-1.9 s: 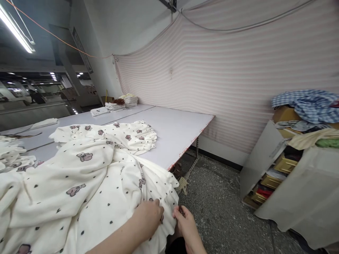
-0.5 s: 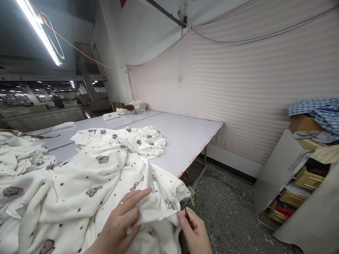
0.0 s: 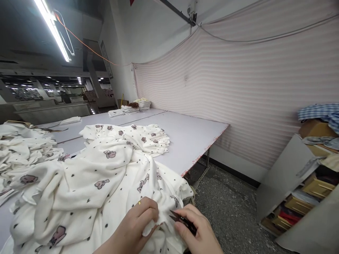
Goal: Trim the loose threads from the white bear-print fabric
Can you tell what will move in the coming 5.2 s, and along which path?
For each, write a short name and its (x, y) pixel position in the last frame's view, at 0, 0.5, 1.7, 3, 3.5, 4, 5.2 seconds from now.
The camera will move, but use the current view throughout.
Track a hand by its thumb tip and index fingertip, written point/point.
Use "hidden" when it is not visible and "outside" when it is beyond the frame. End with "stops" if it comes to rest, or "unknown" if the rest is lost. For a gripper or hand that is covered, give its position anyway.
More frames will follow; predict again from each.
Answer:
black thread snips: (184, 222) (178, 226) (180, 210) (186, 219) (176, 220) (176, 240) (152, 231)
white bear-print fabric: (111, 185) (110, 185) (110, 183) (119, 187) (122, 184) (120, 180) (101, 189)
left hand: (154, 219)/(156, 225) (153, 219)/(155, 225) (160, 200)/(161, 201) (128, 153)/(127, 156) (141, 172)/(142, 172) (128, 189)/(119, 197) (125, 227)/(128, 225)
right hand: (175, 226)/(171, 220) (171, 227)/(164, 220) (172, 210)/(169, 204) (180, 220)/(182, 215) (166, 216)/(164, 221) (165, 240)/(170, 216) (143, 236)/(139, 225)

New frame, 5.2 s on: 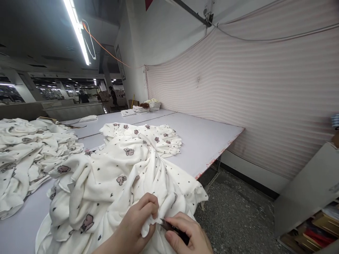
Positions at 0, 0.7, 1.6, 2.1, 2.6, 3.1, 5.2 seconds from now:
black thread snips: (175, 230) (176, 223) (180, 214) (173, 206) (200, 222) (195, 220) (176, 227)
white bear-print fabric: (127, 183) (126, 183) (126, 180) (127, 180) (132, 181) (138, 179) (120, 179)
left hand: (150, 223)/(154, 221) (158, 211)/(161, 212) (160, 202)/(161, 200) (163, 207)/(164, 205) unknown
right hand: (167, 234)/(162, 222) (167, 219)/(168, 213) (170, 209)/(169, 204) (171, 209)/(167, 210) (191, 217)/(193, 211) (190, 216)/(191, 221) (169, 228)/(166, 214)

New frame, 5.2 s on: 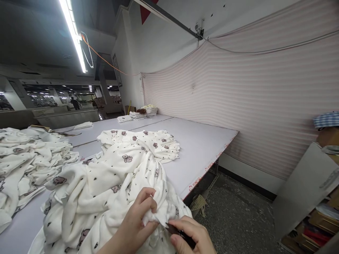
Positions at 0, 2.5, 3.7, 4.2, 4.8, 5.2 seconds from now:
black thread snips: (179, 233) (182, 235) (174, 167) (181, 198) (177, 209) (182, 211)
white bear-print fabric: (122, 187) (114, 203) (125, 175) stops
left hand: (152, 219)/(153, 216) (80, 175)/(82, 171) (141, 164)/(140, 159) (159, 197)/(164, 198) (155, 207)/(156, 207) (154, 210)/(160, 213)
right hand: (172, 234)/(169, 220) (176, 230)/(177, 232) (171, 165)/(169, 165) (172, 197)/(172, 199) (174, 208)/(170, 203) (176, 210)/(172, 208)

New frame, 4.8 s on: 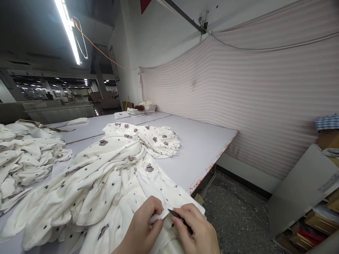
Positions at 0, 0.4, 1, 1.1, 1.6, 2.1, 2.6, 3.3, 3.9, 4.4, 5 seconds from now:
black thread snips: (180, 219) (186, 222) (187, 223) (184, 218) (173, 224) (179, 225) (177, 221) (207, 219) (195, 229) (197, 236) (189, 231)
white bear-print fabric: (121, 183) (121, 184) (120, 185) (119, 185) (118, 186) (117, 188) (120, 186) (129, 180) (129, 181) (128, 183) (124, 185)
left hand: (155, 217)/(156, 218) (154, 221)/(161, 225) (155, 221)/(160, 229) (157, 218)/(159, 224) (160, 210)/(158, 211) (163, 214)/(161, 215) (169, 218)/(169, 220) (171, 205)/(172, 212) (174, 224)/(181, 214) (166, 223)/(170, 229) (168, 211)/(169, 213)
right hand: (176, 218)/(171, 212) (179, 220)/(174, 217) (178, 224)/(175, 216) (176, 221)/(176, 214) (167, 220)/(161, 215) (168, 221)/(166, 218) (170, 217)/(166, 220) (199, 216)/(198, 210) (189, 224)/(186, 226) (188, 239)/(186, 227) (180, 222)/(179, 217)

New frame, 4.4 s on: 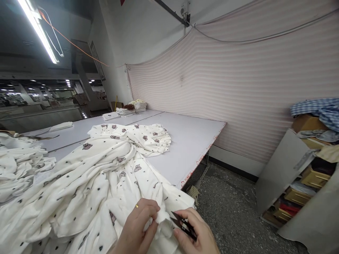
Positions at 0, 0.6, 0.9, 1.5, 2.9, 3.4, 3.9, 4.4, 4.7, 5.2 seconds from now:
black thread snips: (183, 225) (176, 222) (171, 220) (176, 216) (197, 210) (184, 231) (186, 238) (182, 232) (179, 218) (176, 211)
white bear-print fabric: (111, 185) (107, 187) (107, 189) (108, 187) (119, 197) (117, 188) (113, 193) (112, 192) stops
left hand: (152, 218)/(156, 223) (154, 206)/(157, 208) (155, 211)/(156, 209) (157, 207)/(157, 214) (76, 161)/(78, 161) (153, 215)/(166, 210) (148, 227)/(155, 232) (152, 227)/(152, 234) (159, 210)/(161, 213) (162, 212)/(164, 217)
right hand: (175, 230)/(173, 219) (168, 215)/(166, 211) (161, 214)/(158, 215) (164, 217)/(164, 213) (189, 204)/(188, 210) (176, 227)/(175, 225) (177, 239)/(171, 233) (172, 235)/(170, 227) (170, 213)/(171, 215) (169, 207)/(168, 213)

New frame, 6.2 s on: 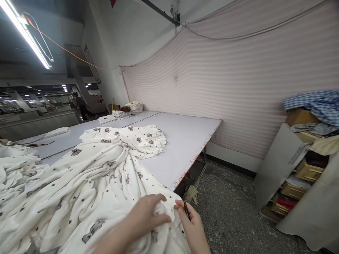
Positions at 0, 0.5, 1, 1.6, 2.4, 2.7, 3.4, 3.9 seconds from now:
black thread snips: (186, 210) (185, 223) (180, 224) (166, 219) (164, 215) (178, 222) (179, 247) outside
white bear-print fabric: (103, 188) (109, 184) (105, 190) (99, 191) (96, 194) (101, 197) (95, 209) (95, 220)
left hand: (164, 210)/(164, 203) (151, 210)/(159, 205) (147, 229)/(153, 223) (153, 210)/(154, 211) (151, 212)/(153, 216) unknown
right hand: (178, 205)/(176, 202) (175, 216)/(170, 210) (173, 218)/(171, 219) (157, 216)/(155, 215) (158, 213)/(154, 223) (171, 218)/(170, 216) (171, 242)/(170, 249) outside/(177, 249)

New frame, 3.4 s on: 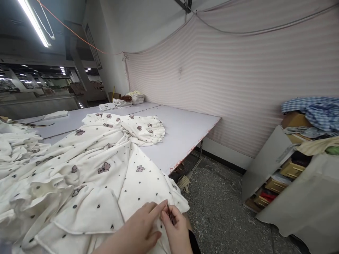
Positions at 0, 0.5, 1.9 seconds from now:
black thread snips: (171, 214) (176, 239) (183, 204)
white bear-print fabric: (101, 180) (101, 188) (96, 194)
left hand: (149, 225)/(161, 206) (113, 213)/(116, 218) (128, 229)/(135, 227)
right hand: (165, 210)/(163, 216) (171, 241)/(168, 217) (173, 201)/(174, 199)

